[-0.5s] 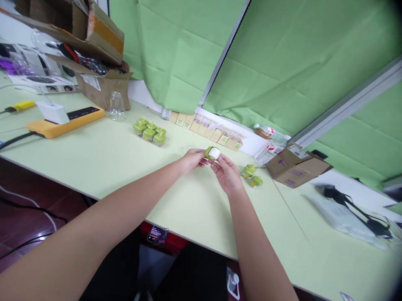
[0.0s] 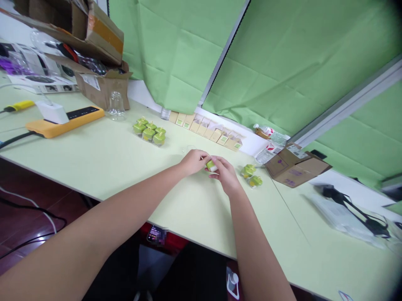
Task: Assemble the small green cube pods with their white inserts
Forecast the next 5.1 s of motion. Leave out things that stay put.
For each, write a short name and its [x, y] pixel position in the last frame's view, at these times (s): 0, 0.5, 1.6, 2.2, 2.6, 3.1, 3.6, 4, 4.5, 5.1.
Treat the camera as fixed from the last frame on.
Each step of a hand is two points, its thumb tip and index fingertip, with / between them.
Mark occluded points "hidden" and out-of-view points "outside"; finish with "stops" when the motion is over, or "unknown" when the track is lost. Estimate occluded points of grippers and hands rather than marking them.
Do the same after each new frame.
green pod lid with white insert: [211, 166] [216, 168] [214, 160] [208, 164] [207, 165] [212, 165] [212, 165] [220, 167] [255, 176] [255, 178]
green pod lid: [158, 137] [158, 137] [158, 137] [158, 137] [158, 137] [158, 137] [158, 137] [158, 137] [158, 137] [180, 151]
clear plastic pod cup: hidden hidden [209, 169] [208, 170] [209, 171] [211, 171] [211, 172] [217, 171] [233, 177] [253, 183]
left hand: [211, 158]/[212, 164] [199, 156]/[199, 147] [208, 175]/[212, 161] [208, 175]/[209, 165] [211, 172]/[209, 165] [211, 169]/[212, 166] [212, 170]/[213, 166] [209, 165]/[208, 161] [191, 146]/[195, 142] [179, 144]/[185, 141]
right hand: [214, 158]/[210, 158] [214, 160]/[216, 163] [218, 157]/[216, 158] [212, 160]/[210, 159] [209, 162]/[207, 163] [210, 163]/[211, 164] [211, 164]/[211, 165] [220, 164]/[218, 165] [254, 177]/[251, 175] [227, 166]/[224, 162]

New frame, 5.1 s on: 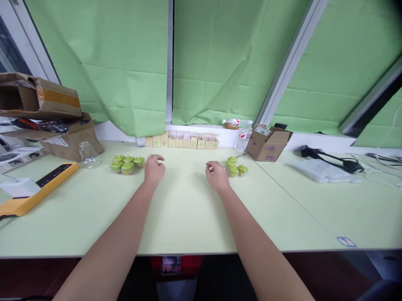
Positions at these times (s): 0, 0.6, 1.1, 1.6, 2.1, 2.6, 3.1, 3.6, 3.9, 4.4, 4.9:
green pod lid: [163, 171] [187, 175] [201, 168] [192, 173] [192, 173] [193, 173] [190, 173] [187, 171] [188, 172] [189, 170] [192, 171]
left hand: [158, 166]/[163, 162] [190, 180]/[193, 169] [177, 173]/[176, 163] [193, 178]/[200, 169] [194, 178]/[200, 170] [197, 180]/[198, 168] [197, 180]/[193, 170] [193, 175]/[188, 169] [194, 178]/[189, 170] [193, 176]/[191, 166] [194, 177]/[196, 168]
right hand: [208, 168]/[204, 165] [189, 175]/[188, 175] [201, 164]/[203, 166] [192, 172]/[191, 171] [193, 174]/[192, 173] [196, 175]/[195, 176] [196, 173]/[196, 175] [196, 174]/[201, 179] [195, 177]/[200, 178] [195, 168]/[195, 171] [193, 173]/[193, 175]

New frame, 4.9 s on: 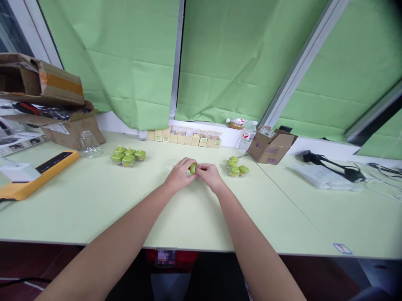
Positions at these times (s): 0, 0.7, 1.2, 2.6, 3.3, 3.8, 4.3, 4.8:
left hand: [195, 173]/[198, 165] [195, 172]/[198, 165] [194, 172]/[198, 165] [193, 171]/[190, 162] [191, 173]/[191, 163] [193, 175]/[197, 166] stops
right hand: [195, 170]/[194, 172] [195, 170]/[196, 171] [194, 169]/[195, 171] [203, 163]/[205, 161] [202, 160]/[203, 164] [196, 171]/[193, 169] [195, 172]/[192, 173] [192, 170]/[189, 172]

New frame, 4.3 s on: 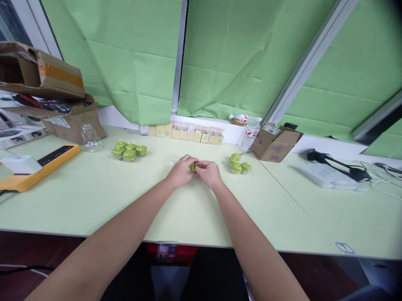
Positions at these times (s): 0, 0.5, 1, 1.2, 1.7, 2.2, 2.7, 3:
left hand: [193, 172]/[200, 163] [193, 171]/[198, 163] [193, 171]/[200, 163] [193, 170]/[200, 162] [195, 168]/[199, 154] [195, 160]/[194, 161] stops
right hand: [196, 168]/[193, 169] [194, 166]/[191, 168] [195, 166]/[192, 168] [195, 166]/[191, 166] [196, 162]/[196, 161] [196, 161]/[200, 157] [193, 163]/[194, 161] [193, 161]/[195, 161]

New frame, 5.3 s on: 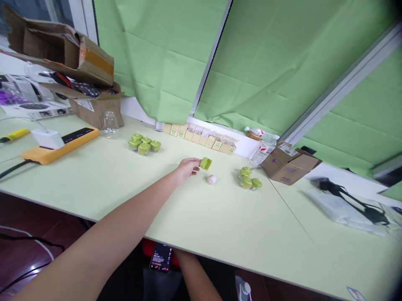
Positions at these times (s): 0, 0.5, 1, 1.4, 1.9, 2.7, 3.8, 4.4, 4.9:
white pod insert: [212, 179] [212, 179] [212, 179] [210, 177] [211, 172] [207, 169] [207, 170] [207, 166] [208, 166]

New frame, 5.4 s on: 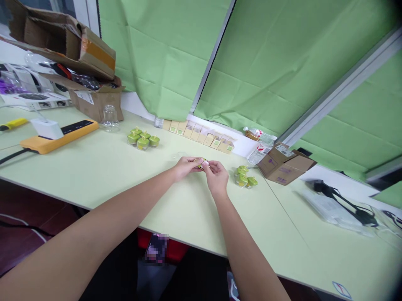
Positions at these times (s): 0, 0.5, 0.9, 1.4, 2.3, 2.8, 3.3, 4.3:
green pod lid: [201, 166] [198, 159] [197, 159] [196, 158] [199, 167] [200, 167] [200, 168] [206, 167]
left hand: [205, 160]/[206, 162] [199, 153]/[203, 157] [198, 152]/[202, 158] [198, 152]/[201, 157] [204, 160]/[203, 164] [204, 160]/[203, 164] [204, 161]/[203, 165] [208, 162]/[205, 166]
right hand: [204, 163]/[208, 163] [207, 161]/[211, 162] [205, 162]/[207, 163] [211, 162]/[210, 168] [153, 235]/[156, 234] stops

